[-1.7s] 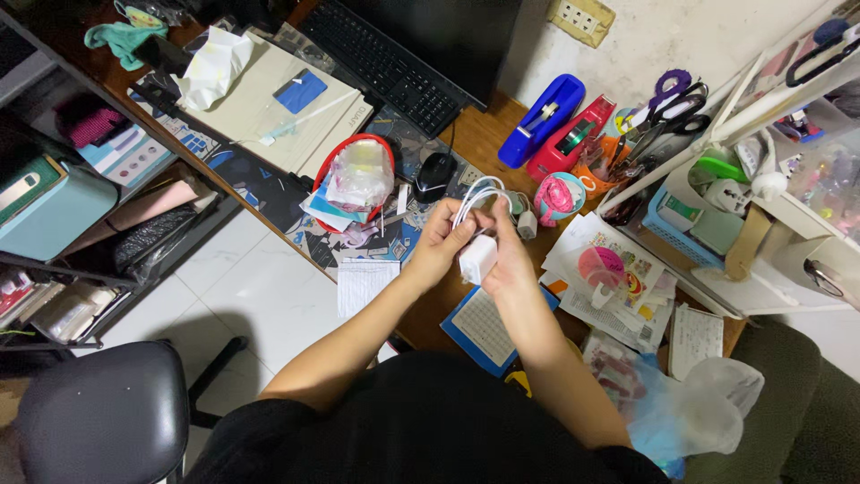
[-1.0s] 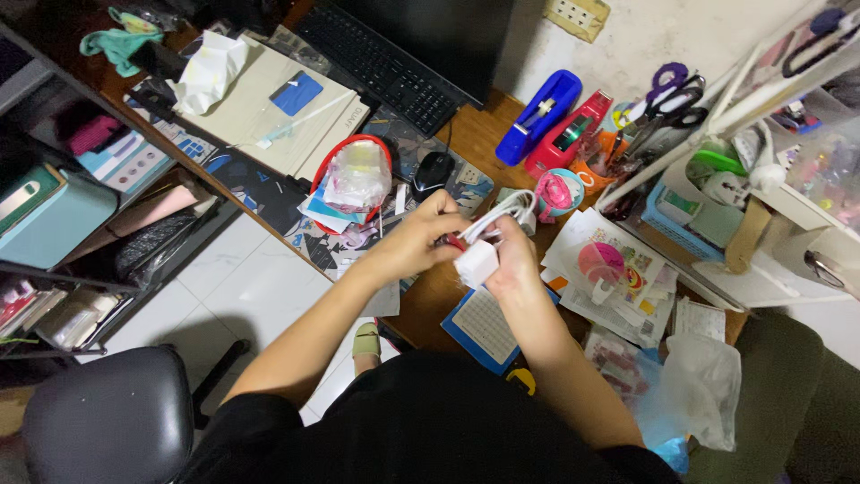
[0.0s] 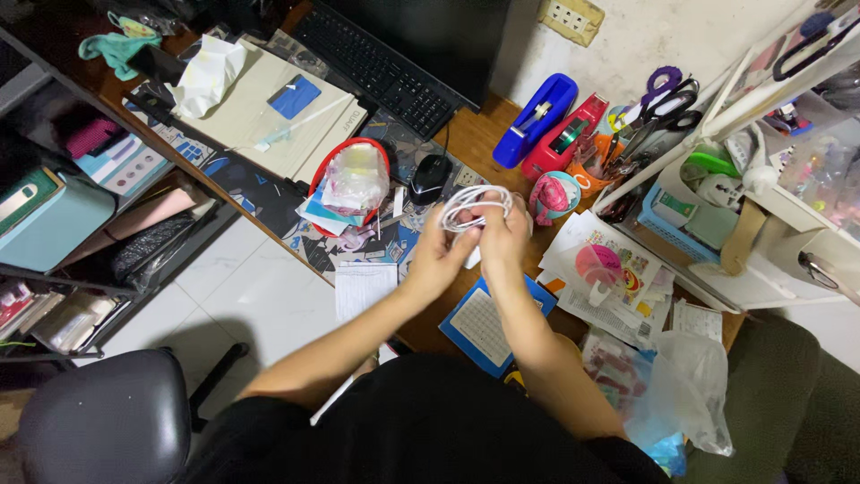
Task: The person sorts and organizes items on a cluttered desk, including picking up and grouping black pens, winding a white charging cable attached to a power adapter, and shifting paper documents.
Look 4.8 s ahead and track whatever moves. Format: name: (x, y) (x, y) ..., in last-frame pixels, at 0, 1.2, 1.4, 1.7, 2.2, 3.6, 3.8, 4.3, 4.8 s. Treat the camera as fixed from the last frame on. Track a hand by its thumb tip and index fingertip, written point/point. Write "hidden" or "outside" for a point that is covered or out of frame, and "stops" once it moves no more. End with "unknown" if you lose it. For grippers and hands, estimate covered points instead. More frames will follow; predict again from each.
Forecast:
white charger with coiled cable and red tie: (477, 221) (463, 238) (461, 237) (461, 233) (469, 235) (439, 312) (441, 316) (440, 313) (439, 308)
left hand: (476, 236)/(466, 215) (466, 240)/(458, 234) (467, 238)/(458, 233) (467, 240)/(456, 232) (463, 247)/(460, 234) (424, 314)/(418, 298) (435, 326)/(432, 304) (437, 313)/(428, 312) (427, 304)/(429, 300)
right hand: (487, 203)/(479, 206) (494, 246)/(509, 219) (482, 252)/(503, 225) (477, 248)/(498, 213) (475, 246)/(488, 212) (457, 327)/(472, 285) (472, 301)/(472, 280) (460, 283)/(463, 278) (459, 282)/(467, 283)

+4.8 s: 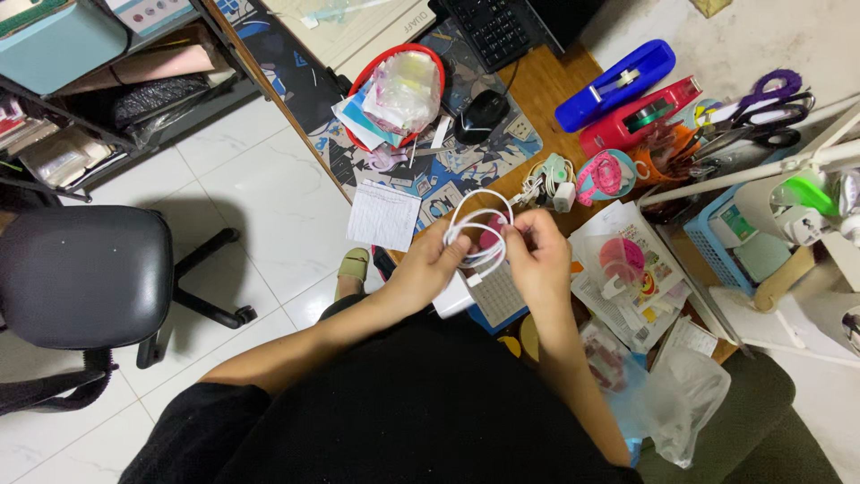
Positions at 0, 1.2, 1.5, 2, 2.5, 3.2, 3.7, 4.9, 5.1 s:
white charger with coiled cable and red tie: (476, 247) (465, 247) (480, 239) (492, 234) (500, 229) (510, 242) (508, 265) (483, 222) (518, 215)
left hand: (467, 239)/(467, 236) (453, 226)/(456, 235) (463, 221)/(453, 221) (491, 234)/(494, 217) (498, 251)/(493, 227) (511, 258)/(517, 248) (508, 272)/(526, 256) (503, 215)/(505, 208) (523, 233)/(529, 217)
right hand: (505, 226)/(514, 230) (500, 279)/(492, 269) (495, 267)/(493, 259) (521, 245)/(530, 231) (513, 253)/(528, 235) (525, 267)/(545, 251) (523, 280)/(560, 276) (517, 216)/(521, 213) (551, 217)/(550, 210)

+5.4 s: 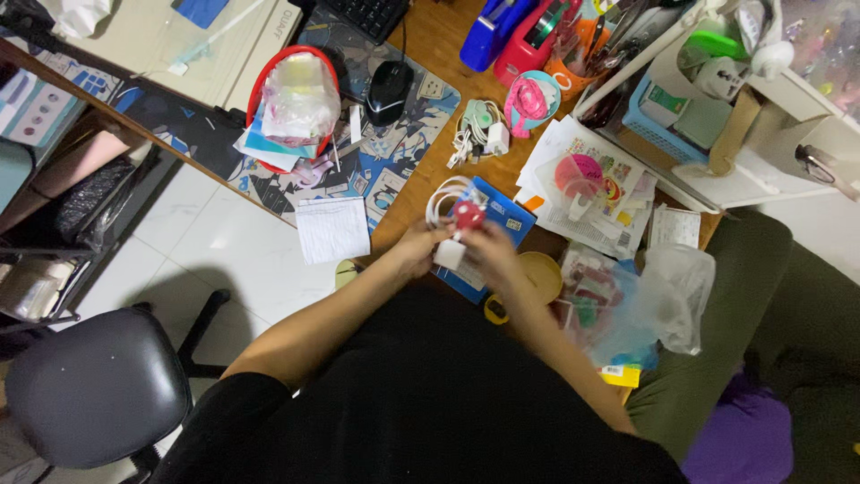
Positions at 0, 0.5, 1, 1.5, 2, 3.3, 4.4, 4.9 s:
white charger with coiled cable and red tie: (457, 219) (461, 155) (475, 130) (484, 125) stops
folded white lined paper: (333, 229) (333, 229) (326, 244) (361, 241) (438, 259) (482, 257) (403, 244) (408, 248)
blue notebook: (484, 239) (484, 239) (484, 239) (484, 239) (484, 239) (498, 251) (425, 228) (430, 235)
clear plastic packet with white ring: (579, 195) (579, 195) (579, 195) (579, 195) (579, 195) (572, 208) (422, 213) (422, 213)
left hand: (452, 226)/(454, 220) (444, 196)/(438, 173) (322, 248)/(281, 244) (343, 250)/(345, 246) (424, 244)/(422, 226) (476, 251)/(456, 219) (400, 238)/(379, 211) (572, 193)/(570, 167)
right hand: (467, 229)/(462, 220) (476, 182)/(471, 175) (488, 135)/(505, 133) (411, 226)/(423, 192) (450, 253)/(452, 240) (589, 205)/(597, 207) (484, 207)/(499, 197) (645, 225)/(643, 231)

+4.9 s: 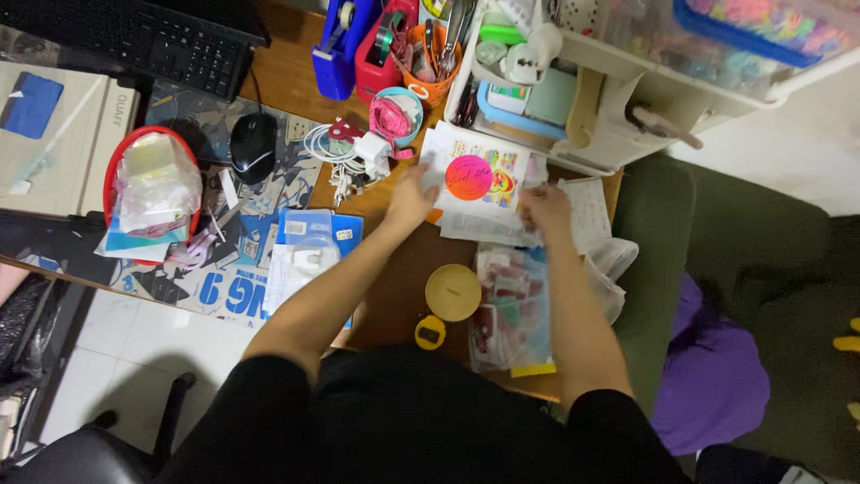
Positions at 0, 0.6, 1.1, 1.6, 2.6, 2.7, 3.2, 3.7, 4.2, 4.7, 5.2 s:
colorful sticker sheet with pink circle: (481, 176) (482, 180) (355, 242) (285, 255) stops
translucent plastic bag: (605, 276) (605, 276) (605, 276) (605, 276) (566, 323) (571, 320) (557, 311) stops
small black card: hidden hidden (498, 162) (498, 162) (498, 162) (498, 162) (498, 162) (498, 162) (517, 176) (518, 181) (506, 188)
small white paper slip: hidden hidden (475, 165) (475, 165) (475, 165) (475, 165) (475, 165) (500, 178) (500, 185) (479, 183) (473, 185)
left hand: (437, 188)/(426, 164) (468, 197)/(439, 159) (334, 262)/(332, 244) (268, 278)/(261, 268) (546, 344)/(553, 333) (543, 345)/(546, 333) (465, 181)/(446, 167) (501, 173)/(484, 165) (497, 183)/(496, 160) (476, 183)/(474, 167) (469, 171)/(459, 172)
right hand: (520, 196)/(523, 201) (506, 204)/(506, 193) (400, 240)/(403, 231) (515, 210)/(520, 210) (576, 246)/(619, 231) (581, 246)/(618, 239) (601, 227)/(621, 215) (525, 178)/(533, 176) (521, 190)/(530, 187) (539, 191)/(543, 182) (527, 189)/(538, 179)

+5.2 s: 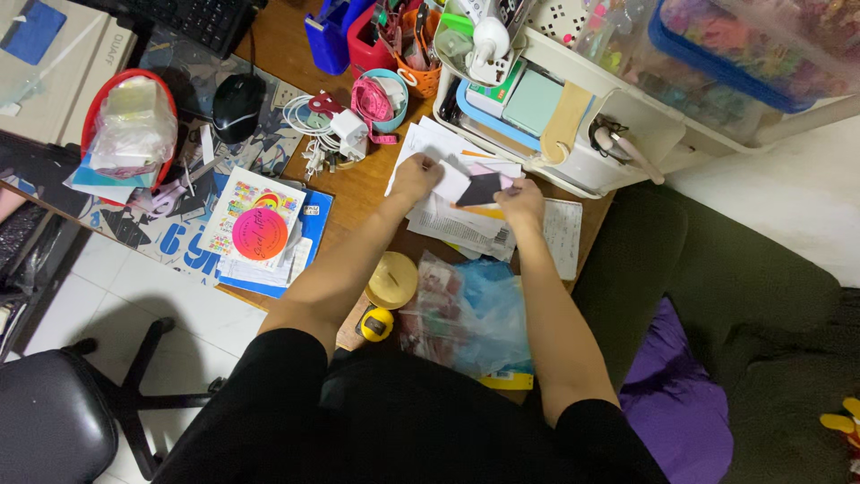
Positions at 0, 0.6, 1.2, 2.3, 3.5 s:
small black card: (480, 190) (470, 193) (515, 219) (536, 228) (536, 228)
small white paper slip: (450, 181) (454, 208) (460, 184) (452, 169) (440, 222)
small pink paper slip: (505, 171) (453, 179) hidden hidden hidden
left hand: (440, 166)/(432, 165) (448, 195)/(442, 191) (459, 175)/(450, 166) (410, 182)/(401, 164) (425, 231)/(420, 225)
right hand: (498, 194)/(512, 185) (470, 207)/(480, 199) (526, 226)/(530, 212) (487, 178)/(499, 171) (441, 218)/(439, 218)

